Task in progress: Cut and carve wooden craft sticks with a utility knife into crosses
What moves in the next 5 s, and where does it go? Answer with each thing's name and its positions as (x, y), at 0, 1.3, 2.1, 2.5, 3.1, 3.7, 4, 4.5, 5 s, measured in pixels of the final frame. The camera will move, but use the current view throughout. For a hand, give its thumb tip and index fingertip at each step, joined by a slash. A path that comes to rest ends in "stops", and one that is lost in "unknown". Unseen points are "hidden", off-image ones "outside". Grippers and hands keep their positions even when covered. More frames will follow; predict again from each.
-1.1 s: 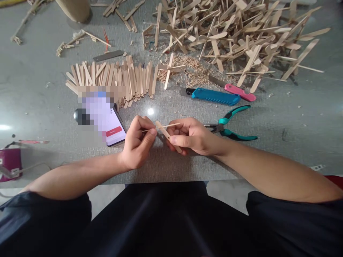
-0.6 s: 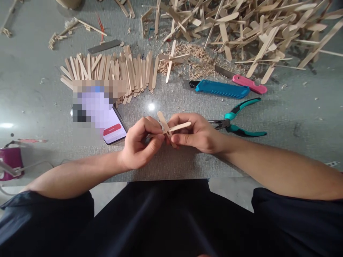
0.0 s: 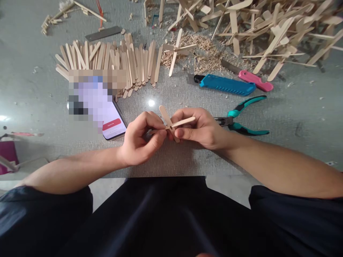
wooden craft stick cross: (170, 126) (170, 126) (171, 126) (170, 124) (164, 126) (158, 115) (152, 111) stops
wooden craft stick cross: (176, 51) (176, 51) (176, 51) (176, 51) (176, 51) (176, 51) (176, 51) outside outside
left hand: (166, 133)/(162, 134) (167, 133)/(162, 133) (168, 132)/(160, 133) (167, 130)/(159, 131) (174, 175)/(176, 173) (177, 172)/(177, 171) (174, 167)/(169, 164) stops
right hand: (171, 139)/(174, 132) (170, 135)/(175, 132) (172, 137)/(175, 132) (172, 133)/(173, 121) (167, 125)/(160, 126) (159, 120)/(156, 114) (177, 76)/(176, 57) outside outside

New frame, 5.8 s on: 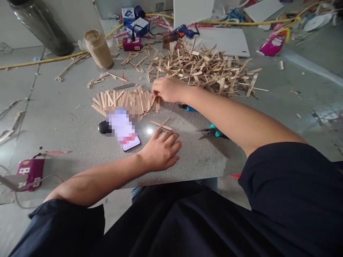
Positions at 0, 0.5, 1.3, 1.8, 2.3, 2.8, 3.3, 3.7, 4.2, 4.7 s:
single wooden craft stick: hidden (155, 92) (174, 100) (178, 121) (178, 132) (180, 131) stops
blue utility knife: (188, 108) (188, 108) (188, 108) (188, 108) (188, 108) (204, 109) (210, 97) (226, 98) (229, 103) (236, 103)
left hand: (179, 156)/(177, 145) (179, 156)/(178, 144) (178, 152)/(176, 142) (175, 146)/(171, 134) (178, 150)/(175, 138) (177, 152)/(175, 138) stops
right hand: (158, 93)/(155, 97) (164, 89)/(156, 93) (177, 99)/(173, 106) (188, 117)/(184, 124) (187, 127)/(183, 133) (194, 114)/(192, 110) (203, 104)/(200, 95) (216, 96)/(219, 83) (214, 99)/(212, 94) (222, 94)/(219, 86)

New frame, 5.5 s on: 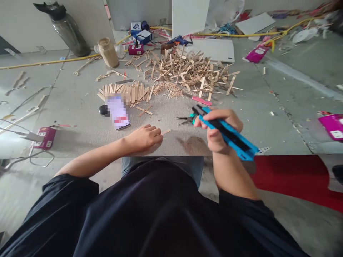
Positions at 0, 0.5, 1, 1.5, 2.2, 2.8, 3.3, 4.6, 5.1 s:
single wooden craft stick: (163, 133) (162, 140) (161, 142) (159, 142) (158, 141) (166, 122) (172, 99) (160, 141) (162, 142)
blue utility knife: (225, 133) (206, 145) (194, 145) (194, 149) (211, 142) (215, 139) (214, 139) (209, 141) (209, 143)
left hand: (158, 139)/(158, 140) (153, 143)/(153, 144) (156, 146)/(154, 144) (159, 153)/(167, 139) (148, 141)/(149, 143) (154, 124)/(157, 126) (161, 101)/(165, 101) (152, 143)/(151, 145) (154, 145)/(151, 148)
right hand: (207, 132)/(202, 118) (191, 140)/(190, 129) (179, 145)/(178, 132) (178, 149)/(174, 139) (197, 137)/(196, 128) (203, 134)/(201, 125) (201, 133)/(199, 125) (196, 134)/(194, 126) (196, 137)/(192, 128)

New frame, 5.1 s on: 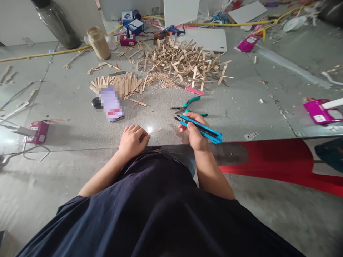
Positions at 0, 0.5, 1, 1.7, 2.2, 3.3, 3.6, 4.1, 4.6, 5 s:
blue utility knife: (199, 128) (208, 128) (221, 128) (178, 140) (178, 142) (176, 143) (175, 144) (175, 146) (182, 148) (176, 142)
left hand: (148, 135)/(145, 138) (147, 135)/(144, 139) (148, 135)/(145, 138) (159, 147)/(150, 136) stops

